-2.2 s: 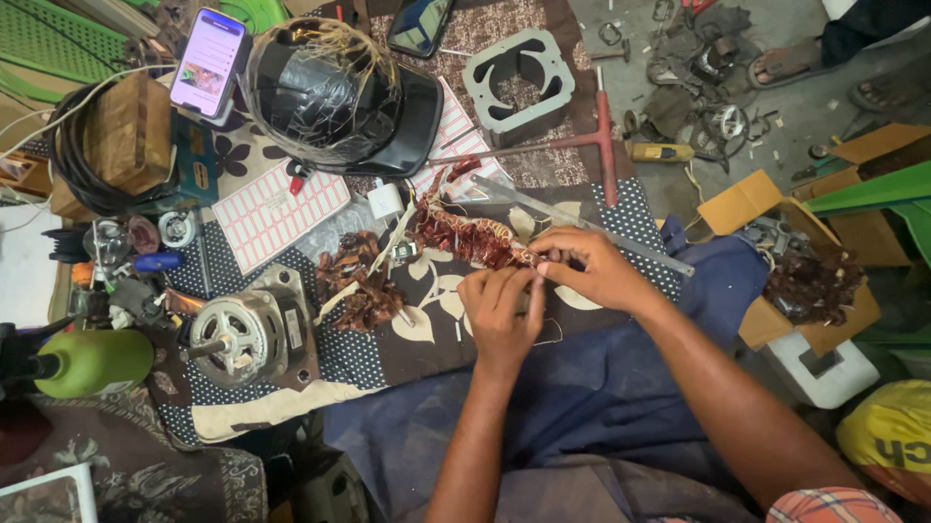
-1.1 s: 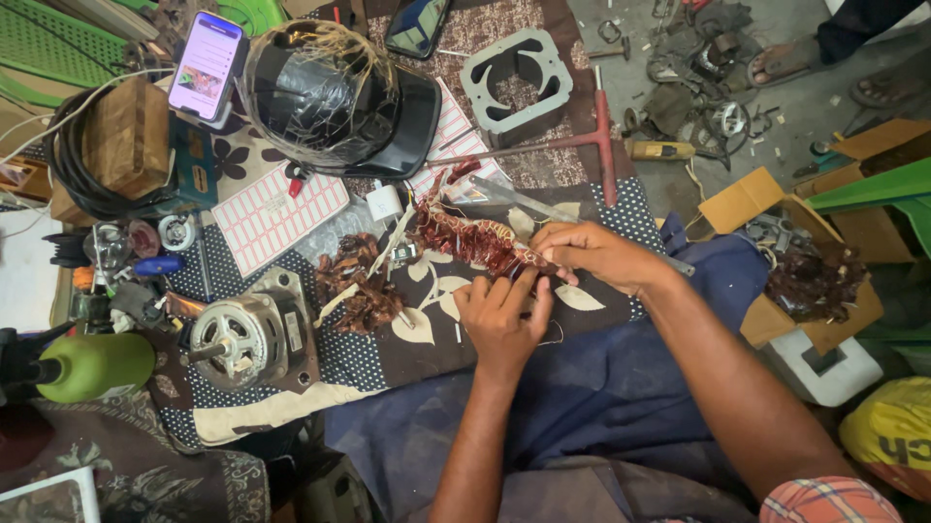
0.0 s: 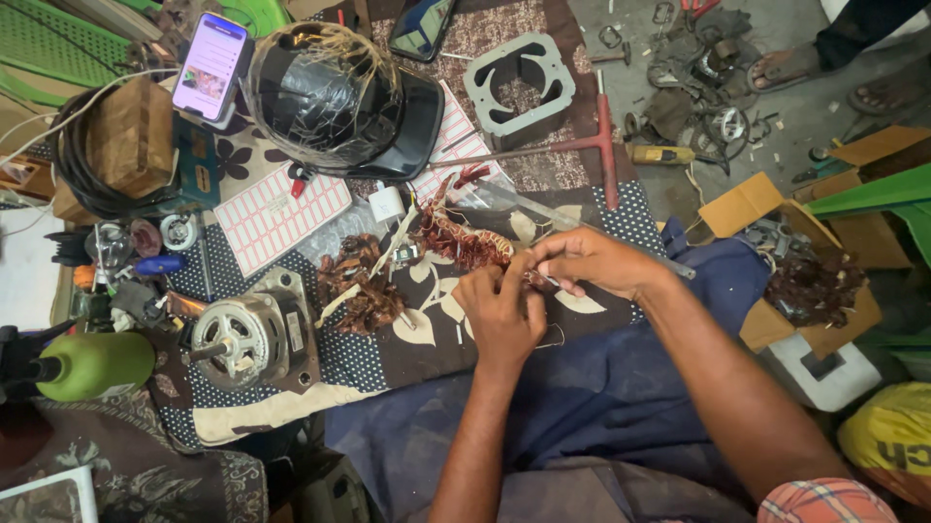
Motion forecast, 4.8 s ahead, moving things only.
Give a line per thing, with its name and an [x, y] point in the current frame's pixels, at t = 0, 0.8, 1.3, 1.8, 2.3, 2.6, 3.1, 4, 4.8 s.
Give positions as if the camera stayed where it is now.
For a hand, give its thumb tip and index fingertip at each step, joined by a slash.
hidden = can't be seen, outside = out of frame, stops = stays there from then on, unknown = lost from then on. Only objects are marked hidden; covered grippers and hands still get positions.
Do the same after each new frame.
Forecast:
left hand: [530, 289]/[524, 252] [531, 289]/[523, 257] [545, 287]/[522, 248] [529, 279]/[522, 262] [529, 276]/[528, 247] [526, 278]/[527, 246] [533, 286]/[529, 275] [528, 289]/[517, 284] [528, 280]/[523, 257]
right hand: [535, 269]/[522, 277] [562, 239]/[562, 246] [564, 301]/[556, 304] [548, 281]/[543, 253] [539, 283]/[546, 278] [540, 291]/[547, 287] [554, 268]/[550, 255] [541, 266]/[534, 259] [533, 244]/[530, 244]

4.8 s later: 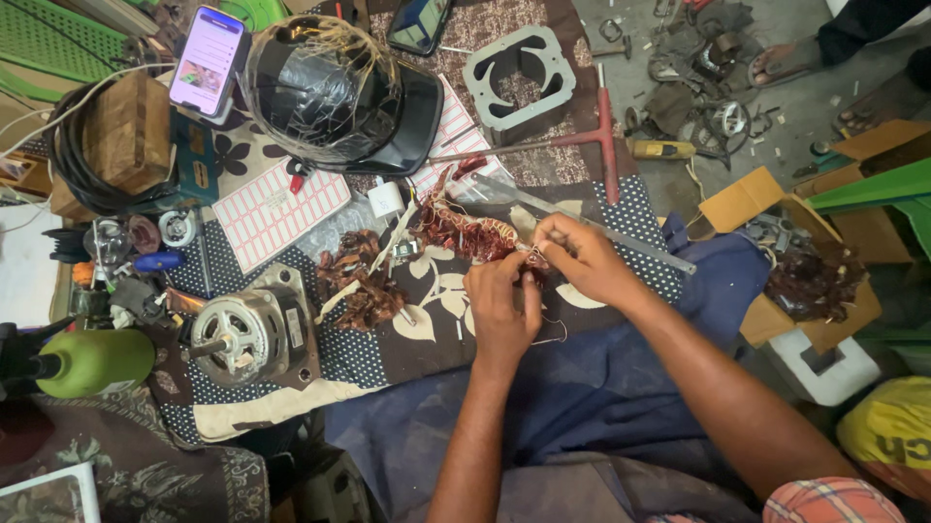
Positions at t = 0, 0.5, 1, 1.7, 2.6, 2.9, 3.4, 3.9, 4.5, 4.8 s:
left hand: [528, 276]/[523, 253] [529, 272]/[517, 259] [524, 272]/[520, 265] [526, 271]/[522, 259] [516, 268]/[505, 245] [511, 267]/[509, 235] [500, 277]/[507, 239] [515, 268]/[508, 249] [527, 270]/[524, 262] [532, 272]/[528, 263]
right hand: [533, 239]/[530, 239] [539, 246]/[527, 241] [527, 242]/[517, 234] [542, 261]/[542, 248] [526, 263]/[528, 244] [522, 265]/[527, 248] [519, 273]/[525, 253] [535, 273]/[533, 246] [542, 269]/[534, 246] [542, 267]/[534, 245]

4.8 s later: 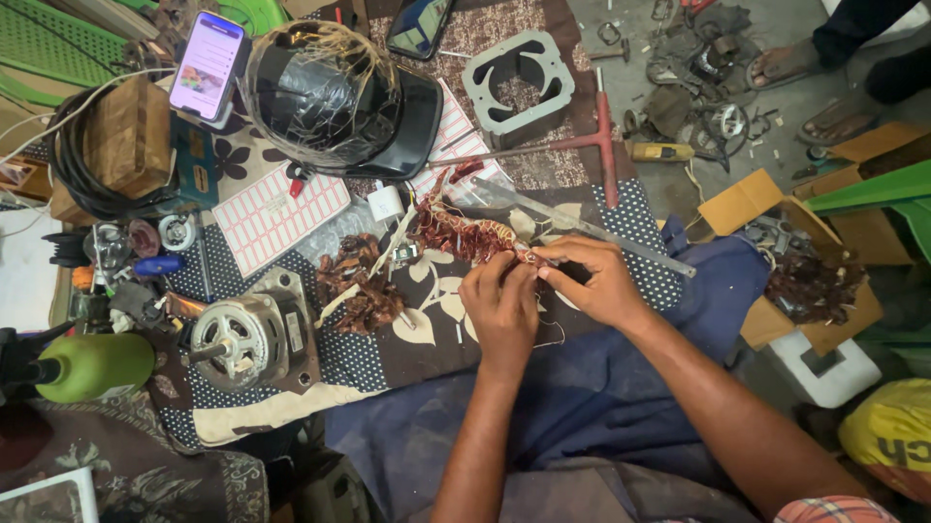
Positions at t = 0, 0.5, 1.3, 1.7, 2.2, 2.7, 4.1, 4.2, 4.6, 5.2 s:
reddish copper winding bundle laced with string: [476, 237] [475, 238] [475, 240] [477, 262] stops
left hand: [531, 275]/[527, 266] [529, 271]/[523, 261] [515, 274]/[501, 265] [520, 284]/[515, 275] [510, 283]/[506, 263] [506, 280]/[508, 262] [506, 276]/[508, 257] [511, 284]/[511, 258] [518, 288]/[515, 262] [515, 289]/[508, 260]
right hand: [542, 270]/[533, 248] [541, 271]/[533, 250] [535, 274]/[533, 252] [554, 277]/[529, 264] [540, 287]/[523, 264] [538, 287]/[521, 264] [550, 292]/[547, 270] [553, 284]/[546, 254] [553, 291]/[558, 258] [546, 288]/[544, 245]

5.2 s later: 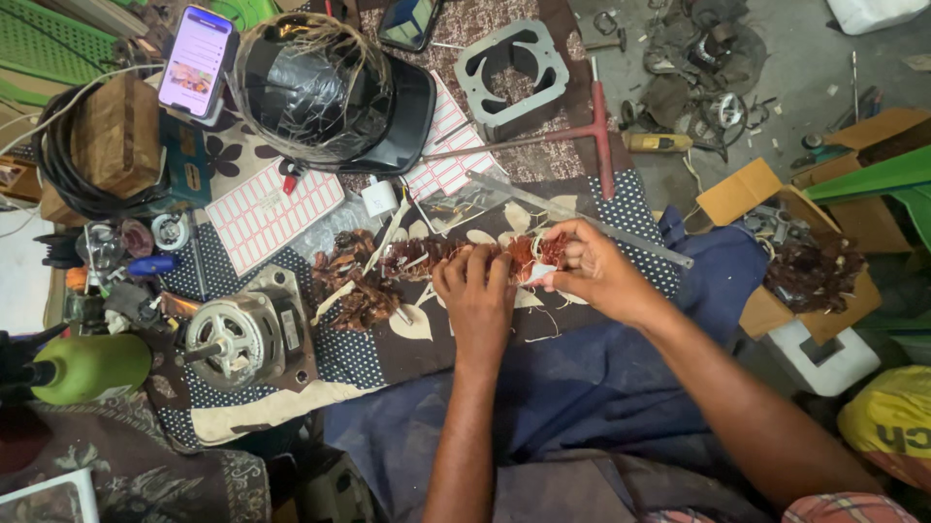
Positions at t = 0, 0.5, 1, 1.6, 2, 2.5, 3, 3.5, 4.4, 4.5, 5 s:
left hand: [513, 284]/[505, 254] [514, 280]/[504, 246] [533, 278]/[499, 239] [537, 282]/[498, 238] [529, 273]/[507, 229] [519, 269]/[511, 227] [517, 266]/[512, 225] [517, 265]/[514, 229] [529, 259]/[518, 231] stops
right hand: [544, 282]/[541, 238] [530, 279]/[533, 217] [532, 271]/[534, 207] [521, 265]/[524, 217] [519, 265]/[526, 215] [525, 266]/[522, 233] [531, 278]/[518, 242] [528, 277]/[527, 243] [534, 260]/[534, 253] [536, 262]/[536, 254] [542, 271]/[544, 262]

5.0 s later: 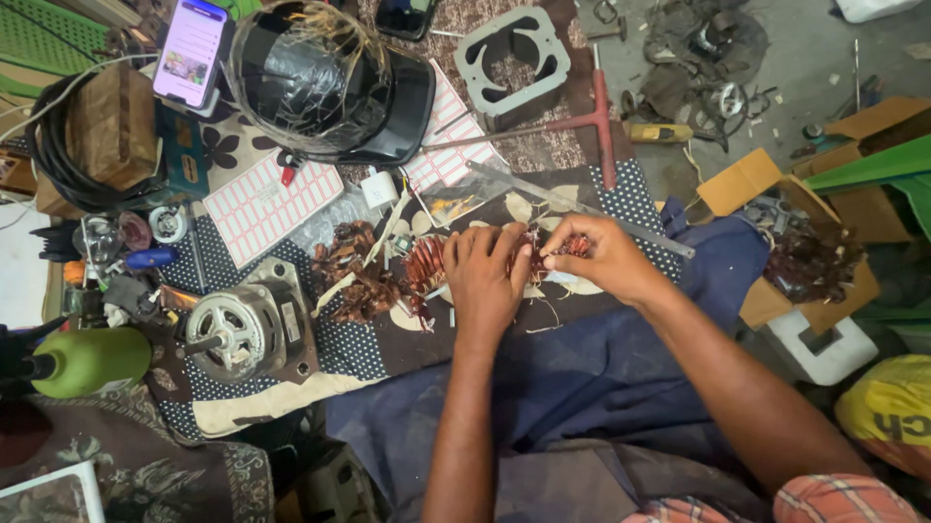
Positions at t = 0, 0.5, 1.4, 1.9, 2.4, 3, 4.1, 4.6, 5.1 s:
left hand: [528, 248]/[519, 226] [527, 247]/[520, 224] [531, 249]/[520, 227] [531, 249]/[522, 230] [538, 277]/[545, 262] [521, 274]/[518, 264] [545, 292]/[531, 274] [521, 279]/[523, 266] [539, 296]/[535, 279]
right hand: [543, 262]/[545, 253] [532, 244]/[541, 227] [541, 253]/[547, 256] [551, 260]/[556, 261] [555, 256]/[552, 250] [561, 255]/[550, 245] [559, 271]/[545, 257] [562, 270]/[547, 260] [561, 271]/[554, 260]

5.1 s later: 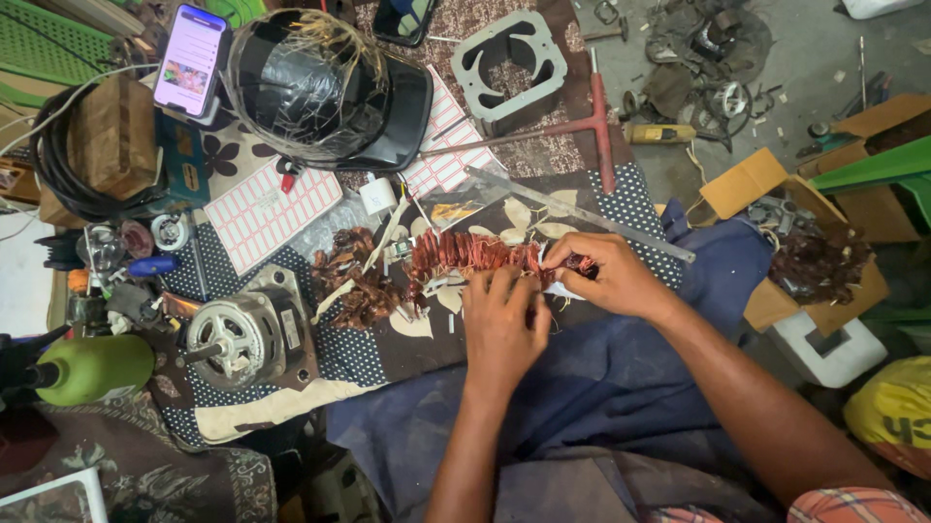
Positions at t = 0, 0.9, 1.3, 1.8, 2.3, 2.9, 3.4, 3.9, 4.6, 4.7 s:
reddish copper winding bundle laced with string: [487, 256] [482, 237] [475, 254] [475, 248] [476, 248] [477, 248] [478, 249] [479, 246] [491, 233] [493, 232]
left hand: [539, 300]/[535, 283] [507, 272]/[448, 234] [519, 284]/[491, 250] [513, 279]/[499, 251] [515, 279]/[496, 250] [519, 280]/[507, 250] [520, 280]/[516, 250] [520, 278]/[515, 258] [529, 266]/[510, 236] [531, 265]/[510, 236]
right hand: [561, 275]/[554, 264] [551, 313]/[540, 298] [547, 330]/[535, 319] [556, 274]/[555, 258] [553, 274]/[555, 266] [548, 282]/[559, 268] [545, 281]/[555, 268] [549, 281]/[551, 277] [556, 274]/[560, 265] [556, 274]/[561, 265]

